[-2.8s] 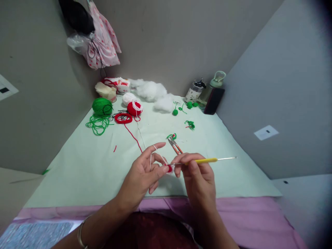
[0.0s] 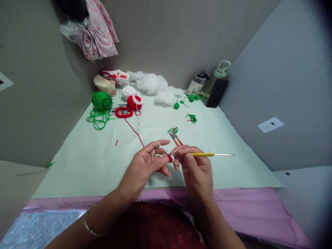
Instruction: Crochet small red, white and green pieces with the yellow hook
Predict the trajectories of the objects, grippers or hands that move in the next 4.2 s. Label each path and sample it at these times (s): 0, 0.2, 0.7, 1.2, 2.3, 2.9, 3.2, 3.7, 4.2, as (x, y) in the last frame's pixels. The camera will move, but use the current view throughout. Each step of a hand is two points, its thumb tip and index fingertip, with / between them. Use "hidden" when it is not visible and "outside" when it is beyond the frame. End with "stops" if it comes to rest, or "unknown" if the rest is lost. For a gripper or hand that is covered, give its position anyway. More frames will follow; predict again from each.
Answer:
yellow crochet hook: (201, 155) (198, 148) (210, 188) (203, 157) (205, 151) (203, 185) (210, 167) (204, 170) (196, 156)
left hand: (172, 156)/(170, 142) (172, 154)/(172, 143) (172, 157)/(169, 144) (171, 154)/(170, 142) (171, 155)/(172, 145) (167, 159)/(168, 145) (168, 153)/(169, 142) (178, 161)/(171, 137) (177, 163)/(173, 141)
right hand: (185, 152)/(179, 154) (192, 147)/(183, 152) (181, 169)/(171, 167) (186, 154)/(178, 156) (192, 150)/(182, 154) (175, 166)/(167, 161) (187, 159)/(178, 157) (180, 161)/(173, 159) (182, 153)/(175, 155)

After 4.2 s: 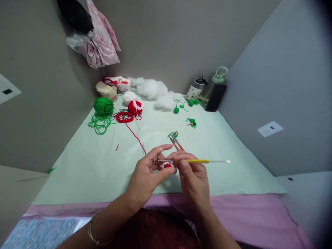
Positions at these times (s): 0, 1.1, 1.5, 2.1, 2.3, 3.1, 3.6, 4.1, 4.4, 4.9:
yellow crochet hook: (196, 161) hidden hidden (227, 155) (183, 165) (172, 173) (220, 159) (198, 152) (194, 163) (203, 163)
small red and white crochet piece: (167, 166) hidden hidden (229, 190) (186, 189) (179, 199) (243, 193) (205, 173) (185, 193) (185, 185)
loose green yarn strand: (101, 124) (101, 124) (101, 124) (90, 120) (96, 124) (104, 131) (140, 145) (101, 132) (108, 135) (119, 135)
white yarn strand: (143, 138) hidden hidden (176, 161) (164, 136) (162, 136) (173, 154) (170, 147) (153, 126) (166, 135)
left hand: (177, 168)/(173, 146) (133, 169)/(138, 168) (116, 147)/(117, 146) (122, 123)/(121, 127) (141, 150)/(144, 154) (171, 189)/(170, 178) (124, 136)/(127, 137) (136, 135)/(143, 126) (164, 135)/(180, 149) (169, 147)/(174, 145)

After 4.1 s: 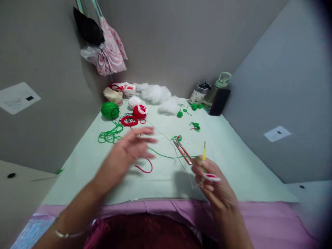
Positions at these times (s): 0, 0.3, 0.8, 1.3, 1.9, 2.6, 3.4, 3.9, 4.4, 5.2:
yellow crochet hook: (204, 156) (200, 167) (209, 168) (201, 206) (224, 178) (213, 174) (222, 171) (230, 195) (223, 197) (215, 167)
small red and white crochet piece: (211, 178) (191, 197) (191, 189) (179, 174) (175, 172) (176, 172) (178, 173) (174, 171) (177, 172) (180, 180)
loose green yarn strand: (112, 136) (122, 139) (132, 138) (128, 137) (128, 138) (127, 139) (127, 139) (129, 139) (127, 139) (121, 139)
white yarn strand: (175, 151) (159, 130) (174, 139) (168, 137) stops
left hand: (144, 139)/(149, 130) (171, 139)/(186, 153) (175, 151)/(179, 149) (182, 166)/(183, 152) (182, 167)/(183, 154) (183, 167)/(181, 155) (181, 168)/(184, 160) (184, 171)/(182, 158) (187, 173)/(179, 155) (179, 166)/(185, 151)
right hand: (200, 162)/(200, 168) (184, 172)/(186, 182) (192, 170)/(186, 174) (185, 180)/(182, 171) (202, 170)/(198, 169) (195, 168)/(189, 168) (203, 168)/(195, 171) (196, 180)/(187, 180) (192, 177)/(184, 176) (199, 169)/(193, 174)

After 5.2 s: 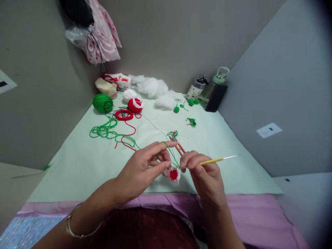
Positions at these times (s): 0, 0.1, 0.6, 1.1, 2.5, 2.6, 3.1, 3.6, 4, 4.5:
yellow crochet hook: (210, 162) (211, 165) (207, 171) (201, 168) (199, 187) (200, 189) (192, 198) (216, 180) (213, 165) (191, 197)
small red and white crochet piece: (174, 175) (172, 171) (172, 169) (177, 173) (173, 168) (174, 168) (172, 170) (168, 168) (170, 171) (166, 166)
left hand: (173, 162)/(180, 146) (169, 160)/(180, 147) (170, 161)/(172, 167) (161, 162)/(166, 161) (169, 157)/(173, 146) (172, 158)/(171, 145) (178, 165)/(174, 146) (172, 163)/(170, 144) (172, 167)/(172, 147) (175, 161)/(176, 148)
right hand: (194, 164)/(187, 169) (190, 165)/(184, 169) (181, 166)/(173, 168) (178, 164)/(175, 173) (178, 166)/(171, 167) (178, 168)/(171, 167) (175, 171)/(172, 164) (188, 170)/(181, 167) (194, 163)/(187, 165) (175, 170)/(170, 165)

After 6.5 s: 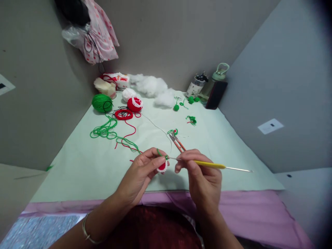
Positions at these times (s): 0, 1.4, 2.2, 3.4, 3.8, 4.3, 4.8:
yellow crochet hook: (209, 165) (206, 166) (210, 172) (203, 195) (209, 190) (207, 184) (204, 159)
small red and white crochet piece: (162, 166) (165, 169) (161, 168) (171, 170) (169, 166) (172, 170) (169, 171)
left hand: (170, 156)/(166, 159) (171, 161)/(167, 159) (169, 157)/(166, 161) (174, 163)/(174, 149) (172, 161)/(168, 144) (176, 166)/(173, 149) (171, 166)/(173, 151)
right hand: (188, 160)/(182, 158) (186, 159)/(181, 159) (185, 165)/(181, 164) (178, 170)/(173, 166) (181, 172)/(176, 168) (182, 169)/(176, 168) (194, 158)/(186, 162)

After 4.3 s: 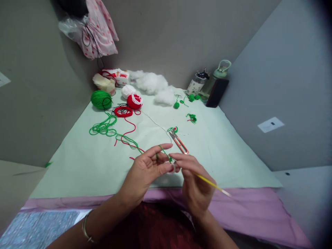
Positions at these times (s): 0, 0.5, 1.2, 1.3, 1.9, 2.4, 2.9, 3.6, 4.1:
yellow crochet hook: (207, 181) (204, 156) (218, 198) (217, 199) (211, 162) (203, 202) (211, 172) (182, 197) (205, 158)
small red and white crochet piece: (172, 167) (169, 168) (166, 163) (165, 163) (180, 168) (168, 162) (166, 166) (164, 161) (161, 161)
left hand: (176, 163)/(173, 146) (171, 163)/(173, 148) (173, 163)/(172, 148) (172, 163)/(171, 147) (174, 159)/(177, 145) (171, 163)/(172, 145) (169, 160)/(169, 145) (172, 159)/(173, 146) (170, 160)/(171, 148)
right hand: (182, 167)/(176, 165) (194, 156)/(186, 160) (187, 176)/(177, 174) (184, 176)/(176, 175) (196, 160)/(191, 163) (175, 176)/(168, 168) (188, 165)/(180, 163) (168, 168)/(166, 162) (191, 156)/(185, 157)

